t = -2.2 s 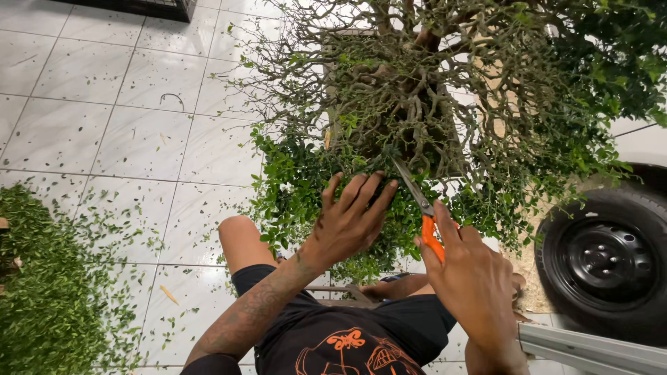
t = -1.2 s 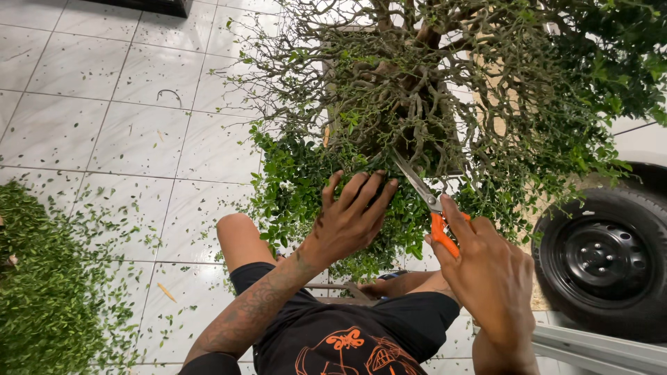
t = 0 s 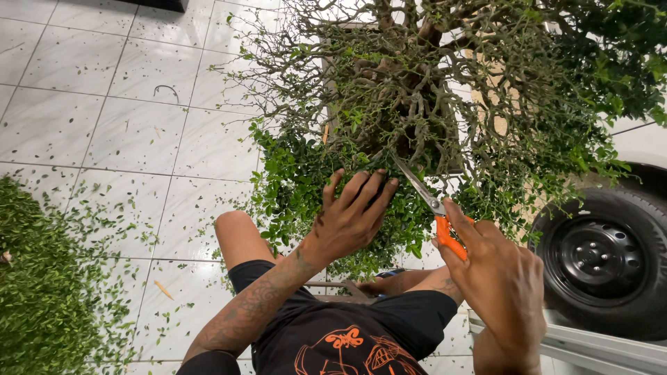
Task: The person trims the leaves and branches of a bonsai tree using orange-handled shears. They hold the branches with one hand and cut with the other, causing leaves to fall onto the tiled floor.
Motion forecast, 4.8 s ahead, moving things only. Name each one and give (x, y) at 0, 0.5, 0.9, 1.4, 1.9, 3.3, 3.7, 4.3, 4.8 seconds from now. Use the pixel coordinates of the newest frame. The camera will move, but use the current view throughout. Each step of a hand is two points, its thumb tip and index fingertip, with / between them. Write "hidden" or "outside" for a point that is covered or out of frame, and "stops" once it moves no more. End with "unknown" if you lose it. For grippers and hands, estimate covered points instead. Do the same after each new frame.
right hand: (440, 250)/(448, 201) (444, 250)/(450, 200) (445, 251)/(451, 201) (442, 243)/(447, 196) (451, 254)/(460, 205) (439, 251)/(444, 207) (437, 249)/(442, 207) (444, 261)/(451, 215) (445, 262)/(451, 214)

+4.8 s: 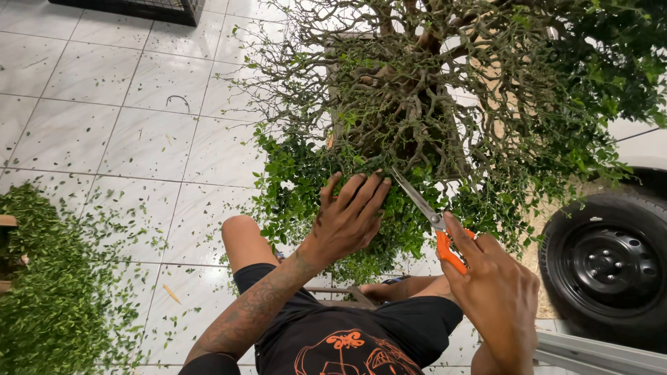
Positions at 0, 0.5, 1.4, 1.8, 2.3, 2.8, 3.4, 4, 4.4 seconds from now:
orange-handled shears: (438, 222) (433, 217) (442, 212) (437, 205) (452, 218) (444, 211) (449, 224) (445, 221) (441, 217)
right hand: (445, 263)/(449, 215) (436, 254)/(443, 211) (455, 247)/(451, 204) (450, 241)/(444, 195) (473, 255)/(462, 210) (459, 242)/(455, 203) (458, 269)/(461, 217) (452, 262)/(454, 212) (453, 260)/(450, 209)

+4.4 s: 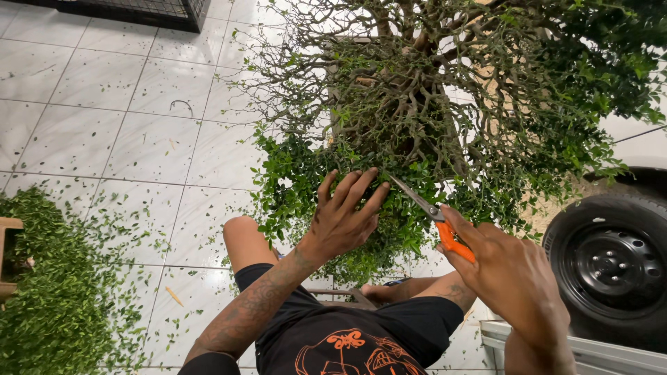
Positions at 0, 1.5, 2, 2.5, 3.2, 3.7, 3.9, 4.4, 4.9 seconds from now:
orange-handled shears: (436, 214) (427, 197) (432, 200) (432, 197) (431, 196) (434, 196) (432, 194) (421, 191) (451, 226)
left hand: (374, 206)/(386, 185) (380, 207)/(383, 186) (379, 205)/(384, 186) (381, 206)/(383, 187) (378, 208)/(383, 186) (377, 207)/(383, 187) (378, 207)/(382, 187) (376, 207)/(381, 187) (383, 210)/(370, 182)
right hand: (447, 256)/(444, 206) (432, 235)/(435, 192) (441, 239)/(440, 193) (436, 229)/(441, 187) (434, 227)/(435, 187) (453, 239)/(444, 185) (449, 235)/(441, 183) (455, 209)/(436, 180) (458, 266)/(464, 214)

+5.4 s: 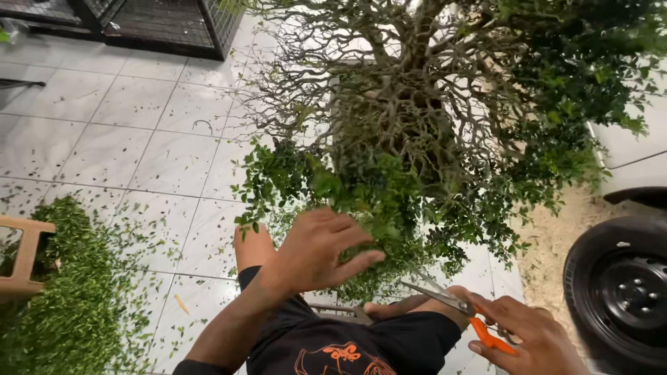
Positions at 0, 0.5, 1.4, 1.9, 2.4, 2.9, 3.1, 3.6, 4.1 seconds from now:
orange-handled shears: (469, 310) (463, 257) (426, 217) (426, 220) (425, 219) (421, 212) (418, 212) (430, 216) (431, 213)
left hand: (382, 258)/(372, 246) (394, 222)/(392, 182) (391, 221)/(401, 197) (394, 225)/(405, 200) (396, 224)/(405, 200) (396, 226)/(408, 201) stops
right hand: (472, 340)/(461, 285) (461, 289)/(468, 241) (438, 248)/(434, 209) (433, 253)/(436, 212) (428, 249)/(433, 211) (425, 244)/(430, 204) (422, 248)/(427, 205) (441, 247)/(436, 208) (443, 245)/(437, 203)

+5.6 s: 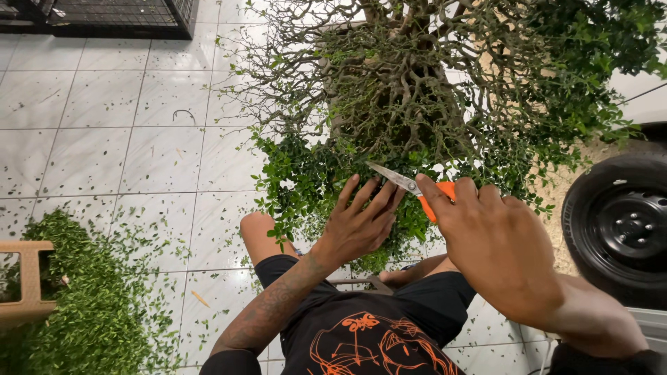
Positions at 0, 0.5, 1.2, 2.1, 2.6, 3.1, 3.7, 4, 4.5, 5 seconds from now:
orange-handled shears: (417, 189) (427, 202) (412, 197) (422, 195) (424, 197) (419, 192) (406, 187) (409, 178) (428, 199) (431, 192)
right hand: (452, 205)/(425, 177) (437, 233)/(433, 192) (422, 226)/(418, 192) (452, 207)/(426, 182) (467, 210)/(430, 184) (461, 202)/(426, 179) (436, 197)/(412, 172) (444, 183)/(414, 159) (465, 201)/(434, 185) (470, 193)/(439, 181)

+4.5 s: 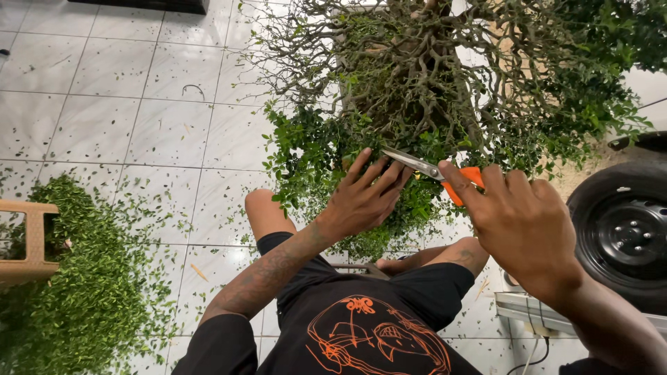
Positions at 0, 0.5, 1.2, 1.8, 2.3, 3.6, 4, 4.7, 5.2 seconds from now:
orange-handled shears: (438, 174) (442, 167) (427, 160) (470, 205) (476, 213) (455, 180) (448, 180) stops
right hand: (474, 178)/(445, 161) (480, 170)/(451, 157) (466, 166)/(434, 148) (463, 233)/(480, 195) (469, 241)/(486, 205) (464, 203)/(466, 173) (438, 212)/(447, 173) (436, 209)/(443, 172) (443, 205)/(451, 170)

